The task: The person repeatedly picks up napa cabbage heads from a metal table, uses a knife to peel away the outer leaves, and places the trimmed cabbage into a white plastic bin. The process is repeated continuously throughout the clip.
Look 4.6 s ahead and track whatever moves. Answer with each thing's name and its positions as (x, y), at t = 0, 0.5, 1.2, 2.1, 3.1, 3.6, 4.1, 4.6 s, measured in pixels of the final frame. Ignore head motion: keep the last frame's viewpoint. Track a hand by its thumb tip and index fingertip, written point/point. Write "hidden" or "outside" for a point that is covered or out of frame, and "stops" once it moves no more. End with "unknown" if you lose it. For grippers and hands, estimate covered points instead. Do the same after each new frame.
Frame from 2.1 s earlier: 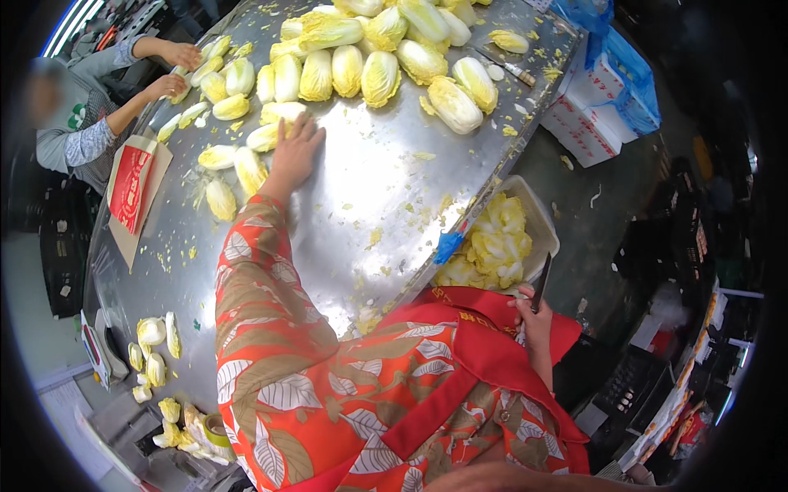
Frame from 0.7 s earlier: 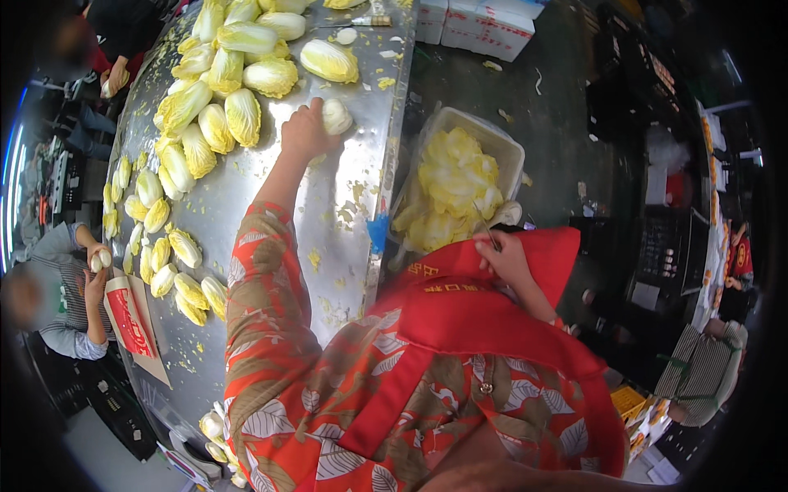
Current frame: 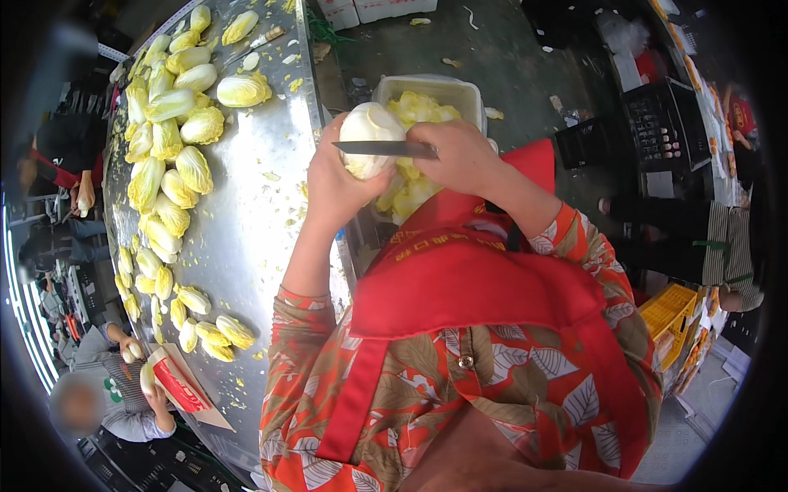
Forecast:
kitchen knife: (392, 149) (411, 158) (416, 145) (435, 128) (476, 110) (470, 101) (451, 100) (463, 108)
napa cabbage head: (371, 138) (394, 154) (399, 151) (411, 148) (400, 145) (396, 133) (407, 135) (418, 151)
left hand: (392, 166)/(355, 116) (407, 192)/(390, 132) (412, 185)/(388, 131) (427, 171)/(393, 120) (380, 139)/(390, 127) (407, 153)/(390, 112) (413, 154)/(401, 117) (403, 134)/(406, 117)
right hand: (419, 156)/(414, 146) (431, 163)/(428, 154) (436, 157)/(435, 150) (450, 150)/(451, 147) (459, 147)/(442, 137) (454, 127)/(448, 98) (441, 146)/(429, 104) (450, 143)/(437, 127)

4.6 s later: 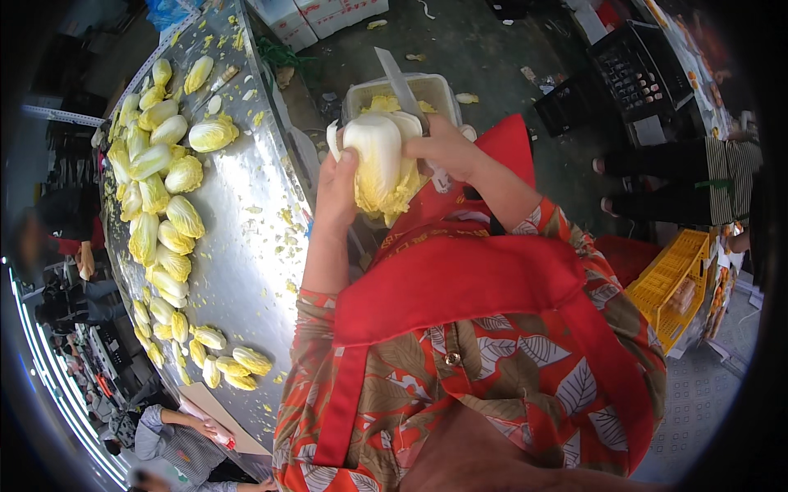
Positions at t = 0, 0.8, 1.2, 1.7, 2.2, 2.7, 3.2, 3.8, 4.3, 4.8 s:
kitchen knife: (409, 105) (433, 90) (390, 97) (395, 115) (416, 94) (392, 104) (391, 107) (465, 81) (396, 100) (387, 107)
napa cabbage head: (376, 157) (359, 126) (357, 135) (366, 141) (377, 146) (374, 135) (373, 142) (315, 139) (369, 139) (373, 148)
left hand: (355, 145)/(359, 127) (374, 134)/(338, 98) (349, 128)/(339, 98) (360, 133)/(353, 101) (344, 130)/(359, 111) (383, 139)/(357, 109) (383, 144)/(361, 109) (268, 137)/(296, 106) (358, 135)/(348, 112) (373, 154)/(361, 120)
right hand: (403, 143)/(389, 129) (421, 121)/(420, 94) (379, 149)/(378, 97) (393, 145)/(376, 108) (399, 134)/(382, 106) (399, 140)/(380, 104) (401, 145)/(383, 109) (437, 108)/(435, 75) (371, 150)/(370, 118) (394, 155)/(378, 119)

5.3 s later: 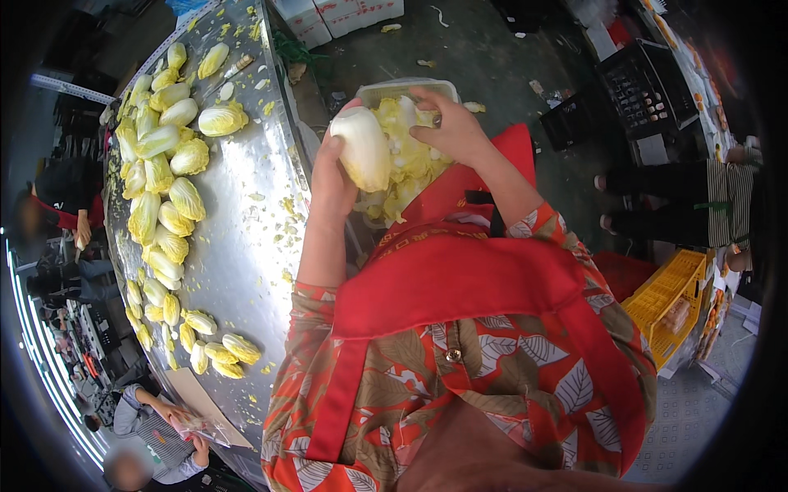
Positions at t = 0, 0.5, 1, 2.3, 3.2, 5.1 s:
kitchen knife: (433, 113) (399, 118) (399, 108) (415, 117) (423, 114) (420, 126)
left hand: (334, 132)/(356, 105) (333, 124)/(345, 108) (385, 147)/(360, 105) (334, 130)/(359, 104) (327, 119)/(350, 114) (351, 131)/(340, 108)
right hand: (417, 128)/(412, 100) (374, 168)/(378, 110) (391, 158)/(382, 119) (386, 147)/(383, 128) (398, 152)/(403, 123) (390, 154)/(388, 148)

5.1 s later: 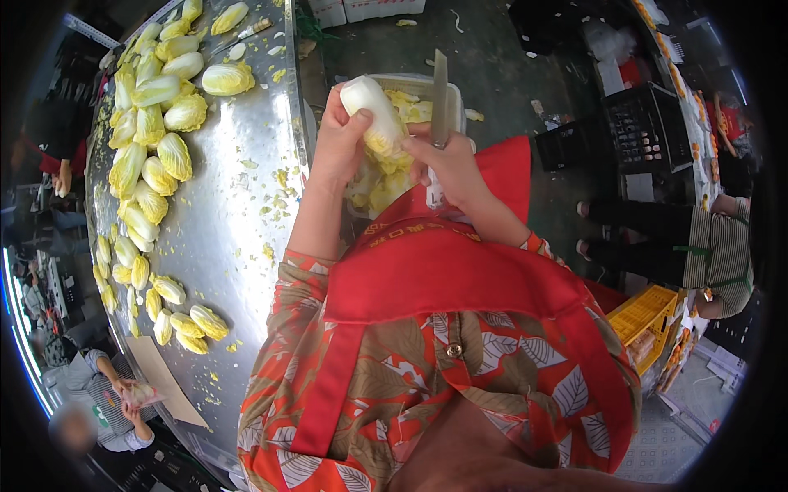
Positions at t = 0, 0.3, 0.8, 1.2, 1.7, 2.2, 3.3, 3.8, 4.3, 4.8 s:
kitchen knife: (440, 121) (433, 134) (501, 108) (406, 126) (422, 120) (459, 121) (390, 124) (351, 131) (363, 145) (372, 139)
napa cabbage head: (376, 119) (381, 123) (344, 119) (365, 138) (358, 161) (163, 287) stops
napa cabbage head: (175, 156) (175, 156) (175, 156) (175, 156) (175, 156) (175, 156) (240, 149) (317, 127) (340, 138) (350, 137)
left hand: (372, 111)/(363, 86) (358, 99)/(360, 82) (365, 119)/(355, 98) (389, 138)/(386, 122) (379, 166)/(383, 149) (175, 282)/(157, 280) (271, 166)/(241, 143) (348, 162)/(312, 111) (357, 178)/(339, 120) (364, 175)/(346, 117)
right hand: (405, 141)/(402, 135) (419, 147)/(408, 146) (481, 114)/(467, 106) (419, 137)/(416, 127) (448, 129)/(448, 126) (467, 139)/(472, 142) (401, 135)/(406, 128) (378, 126)/(375, 118) (397, 141)/(393, 133) (402, 140)/(397, 132)

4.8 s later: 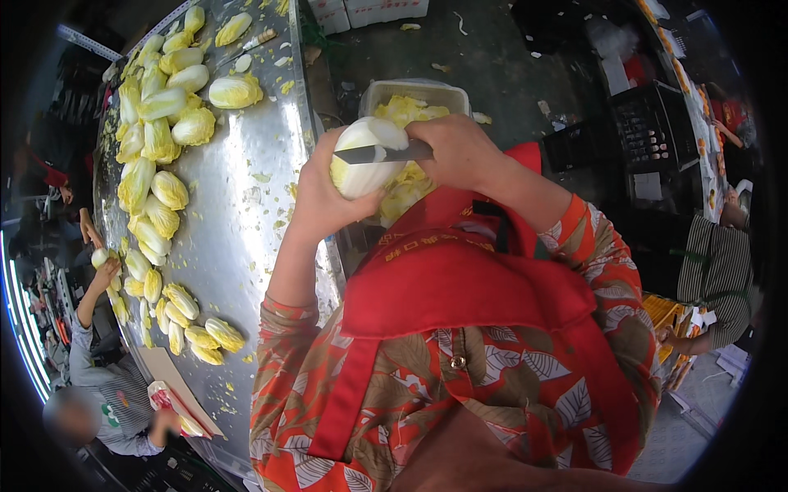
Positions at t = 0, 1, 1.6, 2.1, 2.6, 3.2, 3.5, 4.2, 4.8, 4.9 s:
kitchen knife: (387, 154) (394, 126) (414, 112) (446, 94) (460, 114) (419, 101) (446, 88) (451, 94) (452, 93) (445, 96)
napa cabbage head: (368, 157) (385, 154) (407, 142) (406, 138) (404, 130) (400, 139) (407, 120) (418, 130) (432, 105) (429, 107)
left hand: (380, 191)/(360, 133) (395, 178)/(363, 128) (407, 162)/(386, 120) (412, 157)/(387, 112) (414, 154)/(382, 103) (389, 134)/(385, 110) (390, 119)/(376, 96) (413, 139)/(394, 98) (433, 134)/(408, 86) (430, 138)/(411, 89)
right hand: (416, 154)/(411, 146) (423, 144)/(418, 135) (433, 140)/(428, 126) (438, 128)/(423, 112) (453, 124)/(447, 104) (408, 134)/(411, 122) (419, 118)/(422, 105) (435, 128)/(427, 101) (449, 118)/(452, 82) (447, 122)/(446, 85)

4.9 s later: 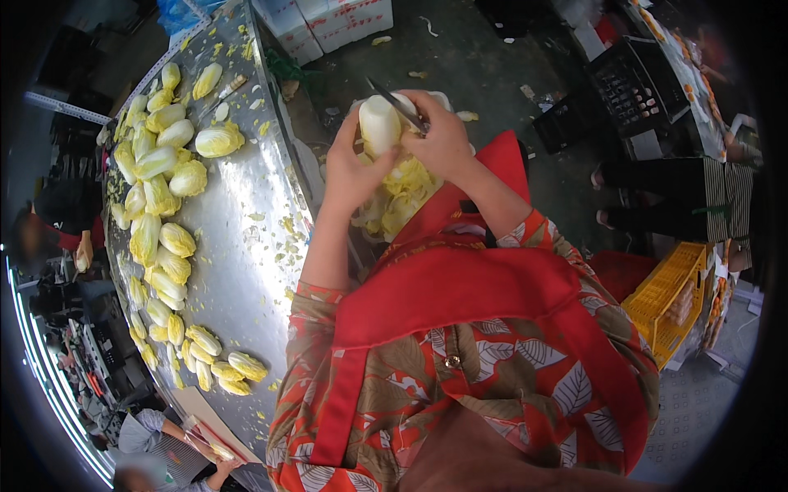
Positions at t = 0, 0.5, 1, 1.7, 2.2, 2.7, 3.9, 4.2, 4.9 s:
kitchen knife: (401, 108) (401, 101) (395, 100) (377, 119) (410, 125) (376, 124) (424, 111) (448, 114) (466, 130)
napa cabbage head: (379, 125) (377, 129) (350, 152) (360, 155) (346, 157) (348, 158) (222, 254) (201, 343) (203, 341)
left hand: (395, 153)/(367, 109) (390, 156)/(363, 104) (346, 142)/(347, 121) (352, 134)/(350, 115) (353, 153)/(342, 123) (371, 161)/(348, 129) (231, 237)/(218, 236) (206, 339)/(194, 343) (188, 282)/(162, 280)
right hand: (408, 133)/(400, 98) (403, 130)/(396, 94) (398, 127)/(404, 89) (383, 147)/(377, 117) (404, 136)/(399, 110) (369, 174)/(364, 139) (427, 139)/(419, 124) (453, 141)/(448, 129) (469, 154)/(465, 144)

